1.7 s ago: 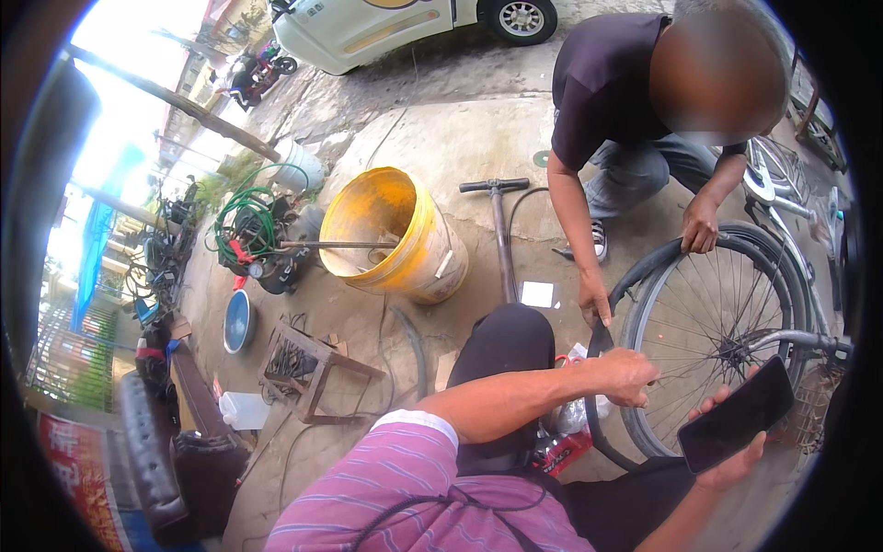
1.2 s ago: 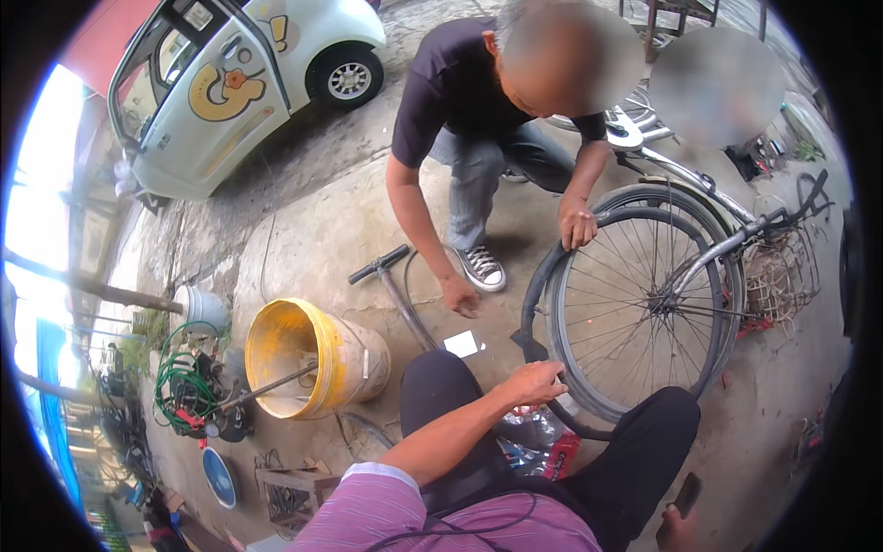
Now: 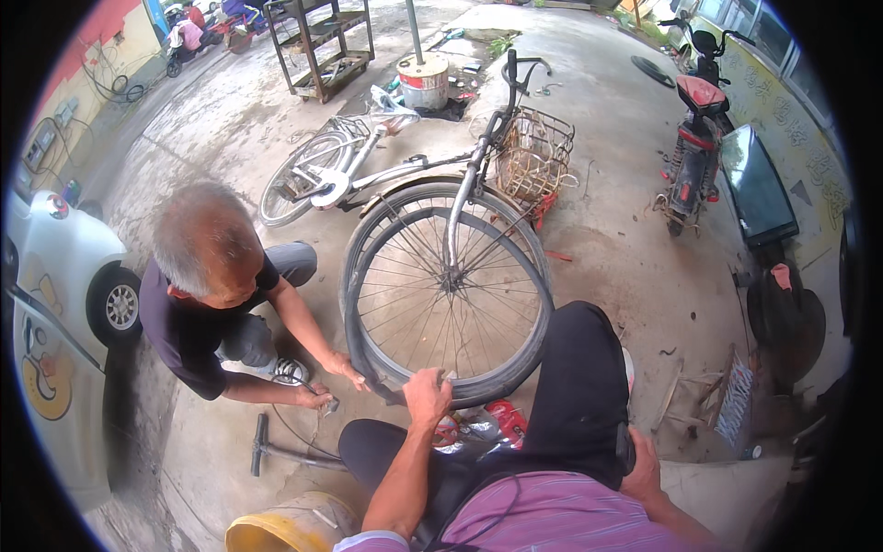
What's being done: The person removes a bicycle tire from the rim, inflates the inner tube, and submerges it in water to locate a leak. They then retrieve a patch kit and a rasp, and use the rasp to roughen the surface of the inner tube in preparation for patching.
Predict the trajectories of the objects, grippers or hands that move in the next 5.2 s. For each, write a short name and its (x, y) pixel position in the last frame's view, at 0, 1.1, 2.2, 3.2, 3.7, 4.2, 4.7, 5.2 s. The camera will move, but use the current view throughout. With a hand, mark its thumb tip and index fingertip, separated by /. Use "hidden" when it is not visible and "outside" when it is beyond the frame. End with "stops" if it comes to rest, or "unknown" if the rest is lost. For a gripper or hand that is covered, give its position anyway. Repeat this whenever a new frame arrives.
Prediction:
black smartphone: (625, 448) (630, 481) hidden hidden hidden hidden hidden hidden
left hand: (449, 382)/(442, 373) (444, 380)/(440, 373) (441, 378)/(439, 375) (441, 376)/(439, 373) (444, 376)/(442, 372) (444, 377)/(442, 373) (446, 380)/(444, 376) (429, 394)/(422, 392)
right hand: (606, 467)/(634, 429) (627, 503)/(632, 463) (606, 470)/(624, 445) (623, 469)/(640, 450) (607, 474)/(624, 444) (599, 449)/(609, 439) (618, 389)/(616, 366) (457, 386)/(442, 371)

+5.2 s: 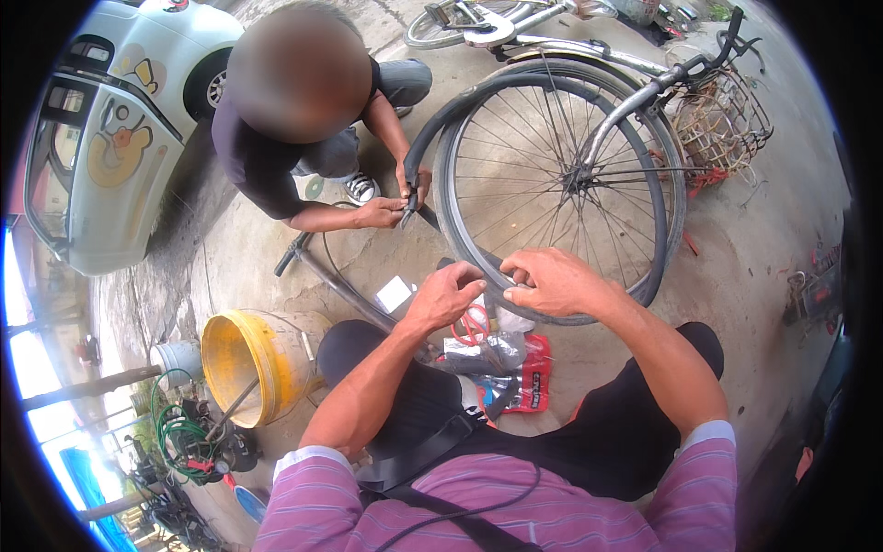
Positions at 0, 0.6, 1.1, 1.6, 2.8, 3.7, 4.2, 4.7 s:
black bicycle inner tube: (413, 159) (413, 159) (413, 159) (413, 159) (413, 159) (638, 165) (637, 175) (624, 167)
left hand: (482, 285)/(477, 279) (467, 341)/(454, 331) (424, 324)/(413, 313) (433, 321)/(420, 314) (471, 291)/(491, 291) (520, 318)/(522, 320) (588, 328)/(579, 302) (572, 334)/(566, 313)
right hand: (514, 298)/(511, 270) (497, 320)/(491, 295) (501, 318)/(492, 294) (505, 310)/(501, 286) (528, 294)/(523, 270) (643, 168)/(665, 160) (625, 179)/(637, 172) (609, 183)/(621, 173)

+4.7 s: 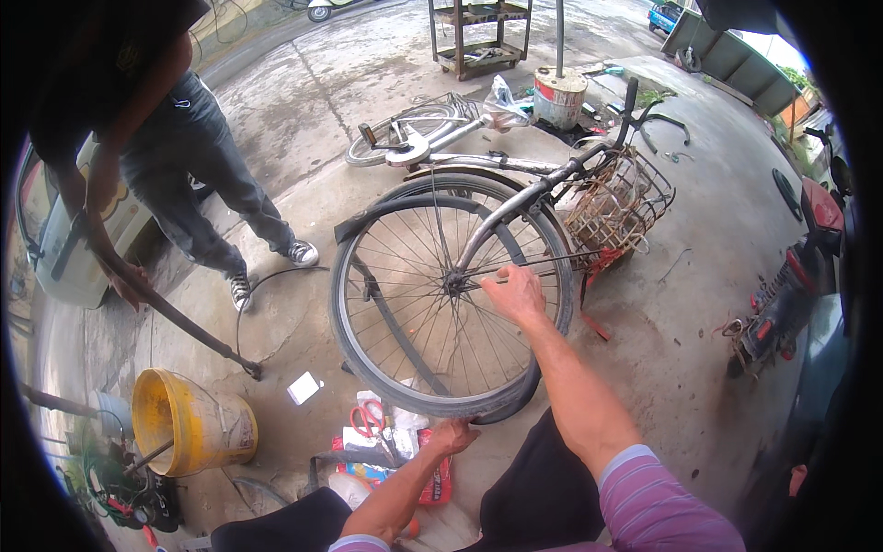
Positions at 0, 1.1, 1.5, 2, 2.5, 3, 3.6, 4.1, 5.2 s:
black bicycle inner tube: (519, 269) (365, 425) (348, 399) (350, 399) (366, 425) (360, 422) (355, 416) (340, 405) (302, 414)
left hand: (475, 431)/(471, 413) (355, 437)/(356, 411) (315, 399)/(316, 385) (306, 399)/(313, 381) (341, 426)/(346, 408) (333, 416)/(336, 392) (326, 408)/(329, 380) (304, 394)/(310, 364) (250, 342)/(274, 347)
right hand: (483, 283)/(503, 274) (381, 441)/(379, 425) (386, 418)/(389, 407) (387, 414)/(395, 410) (374, 448)/(378, 431) (376, 449)/(381, 437) (378, 446)/(383, 432) (376, 440)/(373, 424) (379, 474)/(366, 449)

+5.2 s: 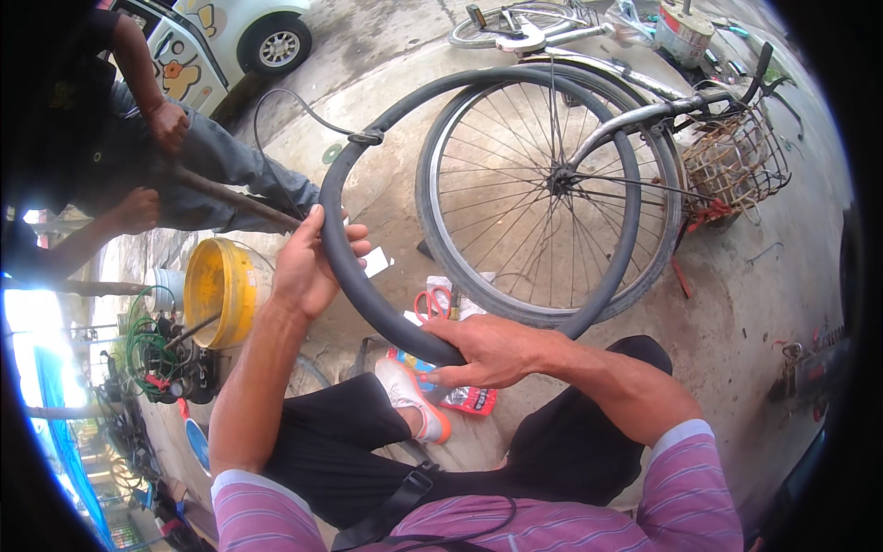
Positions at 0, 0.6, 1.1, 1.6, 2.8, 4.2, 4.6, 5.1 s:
black bicycle inner tube: (362, 294) (409, 290) (399, 294) (389, 290) (388, 284) (394, 286) (399, 288) (430, 292)
left hand: (316, 208)/(343, 216) (397, 243)/(403, 244) (376, 228)/(396, 231) (363, 222)/(388, 225) (355, 217)/(388, 223) (353, 214)/(390, 217) (354, 215)/(391, 218) (391, 227)/(414, 237)
right hand: (435, 379)/(426, 346) (415, 354)/(424, 333) (409, 367)/(410, 344) (412, 371)/(419, 354) (417, 368)/(415, 340) (416, 366)/(416, 340) (416, 368)/(419, 342) (437, 359)/(434, 330)

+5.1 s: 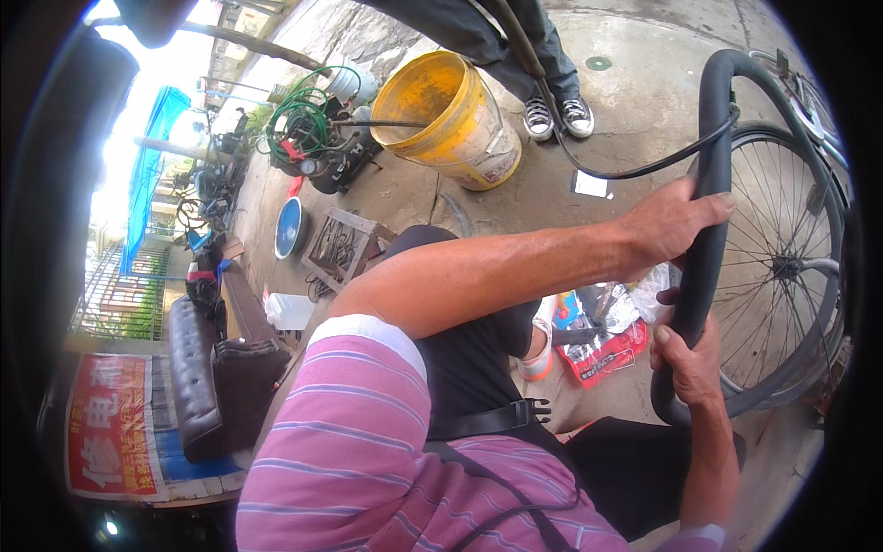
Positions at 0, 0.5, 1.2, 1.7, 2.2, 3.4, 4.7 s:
black bicycle inner tube: (701, 273) (714, 273) (705, 268) (682, 254) (680, 249) (631, 224) (720, 237)
left hand: (726, 198)/(718, 218) (735, 228)/(720, 222) (730, 171)/(724, 189) (729, 208)/(718, 229) (720, 178)/(715, 203) (691, 109)/(683, 124) (673, 306)/(675, 264)
right hand: (657, 330)/(662, 301) (672, 338)/(680, 303) (664, 350)/(675, 316) (644, 356)/(661, 325) (644, 358)/(657, 318) (608, 376)/(617, 342) (770, 227)/(758, 201)

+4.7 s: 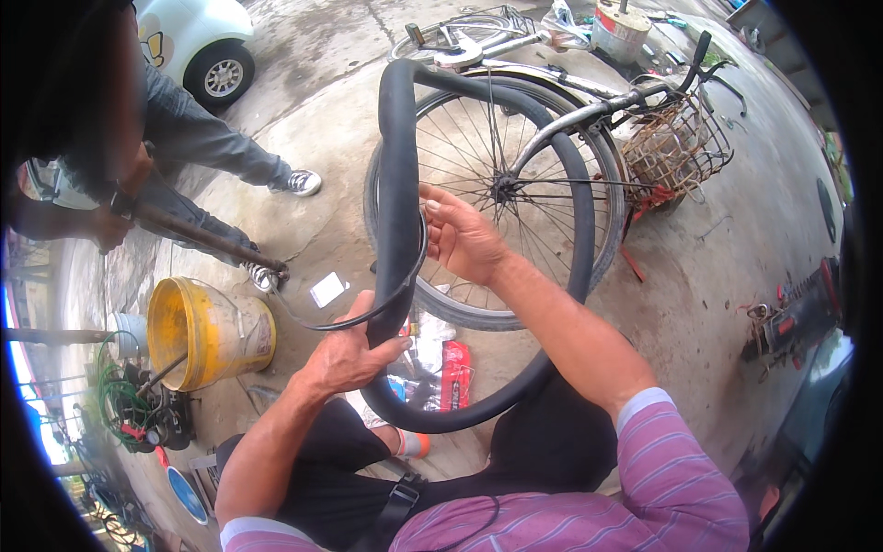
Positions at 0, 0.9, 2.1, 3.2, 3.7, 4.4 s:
black bicycle inner tube: (397, 255) (372, 240) (378, 229) (377, 217) (364, 219) (339, 205)
black pump hose with nozzle: (379, 306) (351, 316) (338, 337) (332, 335) (312, 312) (318, 262)
left hand: (406, 340)/(386, 309) (391, 304)/(363, 273) (400, 308)/(401, 259) (379, 293)/(383, 267) (373, 283)/(373, 252) (345, 267)/(339, 219)
right hand: (427, 202)/(406, 194) (402, 252)/(410, 226) (392, 285)/(404, 263) (389, 300)/(402, 278) (397, 268)/(392, 251) (418, 232)/(409, 230)

